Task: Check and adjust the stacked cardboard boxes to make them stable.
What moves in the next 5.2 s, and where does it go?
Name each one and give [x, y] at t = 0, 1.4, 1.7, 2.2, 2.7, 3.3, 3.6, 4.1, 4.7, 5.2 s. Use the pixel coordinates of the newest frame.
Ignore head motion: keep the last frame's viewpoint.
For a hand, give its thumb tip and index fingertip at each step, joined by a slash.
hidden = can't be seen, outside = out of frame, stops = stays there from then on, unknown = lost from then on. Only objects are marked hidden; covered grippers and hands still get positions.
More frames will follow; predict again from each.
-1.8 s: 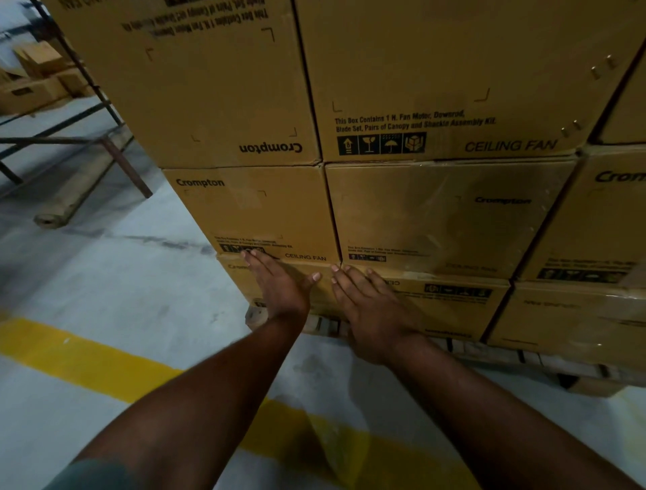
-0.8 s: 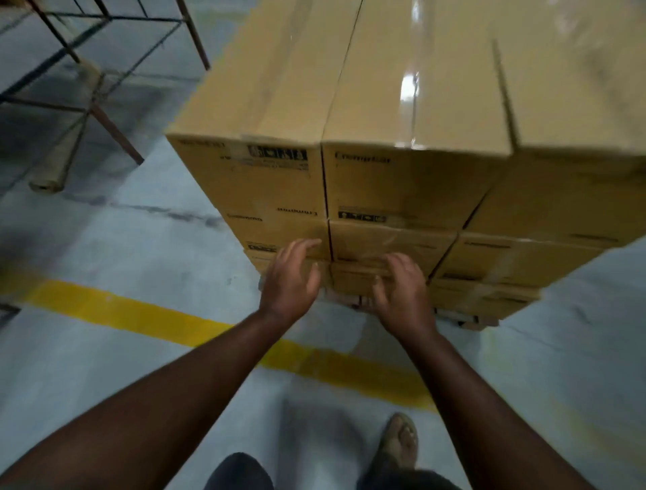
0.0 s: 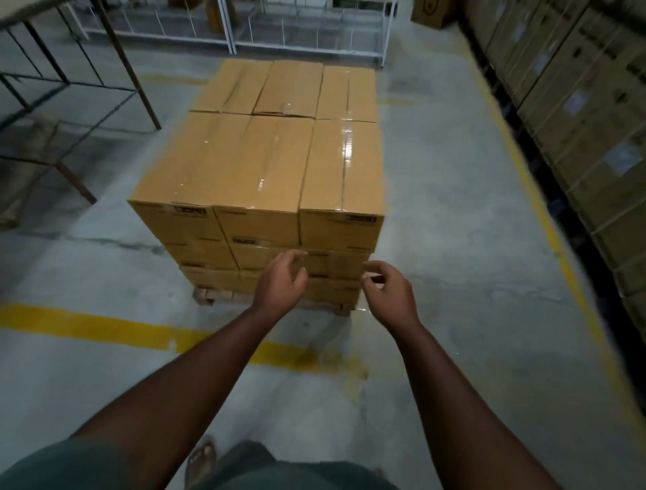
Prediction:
left hand: [303, 269]/[305, 254] [445, 150]/[439, 143] [444, 145]/[438, 139] [433, 125]/[422, 123] [404, 148]/[392, 142] [372, 186]/[369, 166] [373, 190]/[368, 168] [370, 191]/[366, 168] [379, 211]/[371, 199] [374, 195]/[364, 202]
right hand: [365, 274]/[366, 263] [464, 132]/[453, 126] [451, 128]/[437, 124] [427, 109]/[417, 110] [400, 133]/[390, 130] [371, 165]/[370, 142] [370, 181]/[368, 155] [366, 179]/[368, 157] [364, 188]/[363, 180] [361, 188]/[362, 179]

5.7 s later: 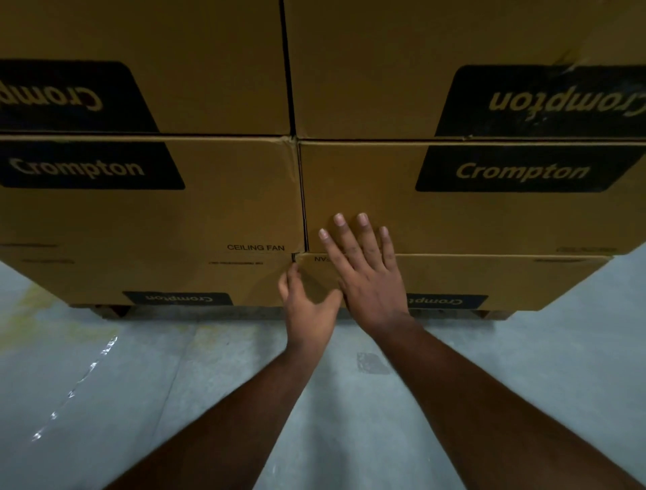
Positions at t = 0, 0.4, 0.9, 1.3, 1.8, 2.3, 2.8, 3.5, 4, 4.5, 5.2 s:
brown Crompton ceiling fan box: [151, 194] [151, 194] [151, 194] [151, 194] [150, 201] [161, 201] [174, 202] [129, 197] stops
left hand: [337, 286]/[297, 260] [326, 285]/[299, 262] [238, 297]/[210, 277] [142, 258]/[87, 268] [35, 228]/[3, 233] [34, 229]/[3, 234] [37, 233]/[12, 240] [190, 274]/[109, 266] [211, 268]/[129, 266] [254, 269]/[174, 268] [281, 316]/[285, 288]
right hand: [354, 274]/[330, 228] [351, 277]/[326, 228] [294, 304]/[269, 266] [274, 308]/[250, 265] [214, 323]/[207, 268] [216, 320]/[208, 263] [227, 323]/[218, 267] [272, 315]/[265, 270] [302, 315]/[291, 267] [343, 318]/[328, 276] [366, 318]/[360, 299]

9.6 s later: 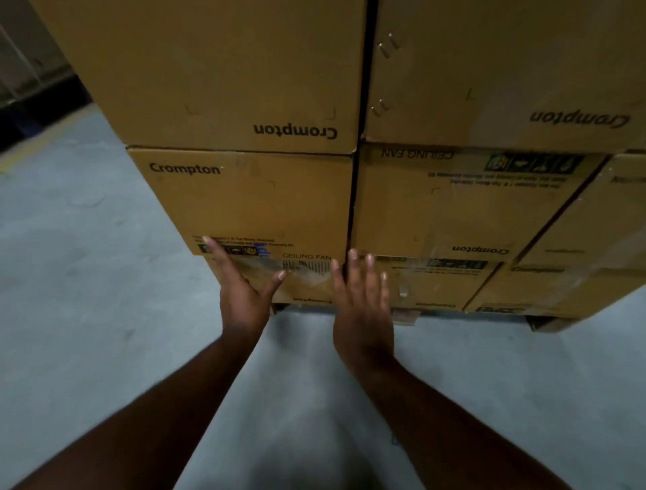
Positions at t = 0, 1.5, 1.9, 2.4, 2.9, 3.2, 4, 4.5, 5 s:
left hand: [284, 268]/[205, 235] [296, 253]/[215, 234] [299, 257]/[220, 238] [299, 264]/[225, 255] [300, 266]/[227, 253] [311, 301]/[280, 269] [418, 312]/[430, 261] [404, 281]/[382, 208] [416, 228]/[410, 147]
right hand: [353, 312]/[343, 258] [310, 310]/[329, 257] [317, 321]/[332, 264] [325, 326]/[342, 276] [311, 318]/[338, 272] [357, 314]/[345, 279] [466, 291]/[494, 266] [443, 254]/[521, 231] [498, 195]/[609, 152]

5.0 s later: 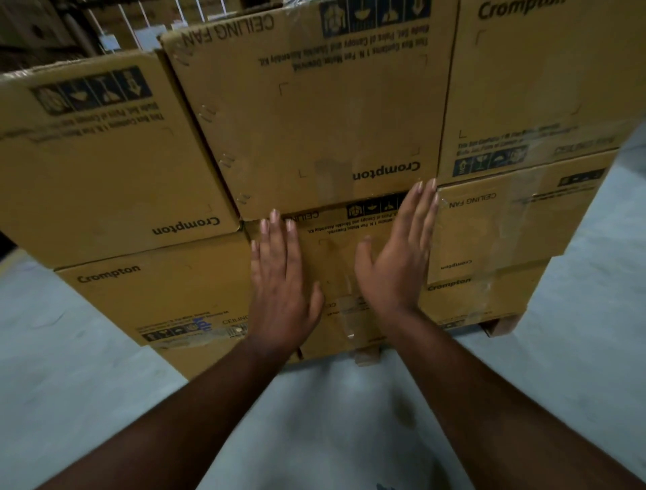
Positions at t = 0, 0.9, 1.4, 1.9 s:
left hand: [316, 281]/[280, 222] [371, 252]/[364, 175] [410, 280]/[435, 227] [406, 278]/[430, 226]
right hand: [369, 238]/[427, 191] [406, 232]/[448, 181] [427, 254]/[468, 207] [424, 267]/[460, 212]

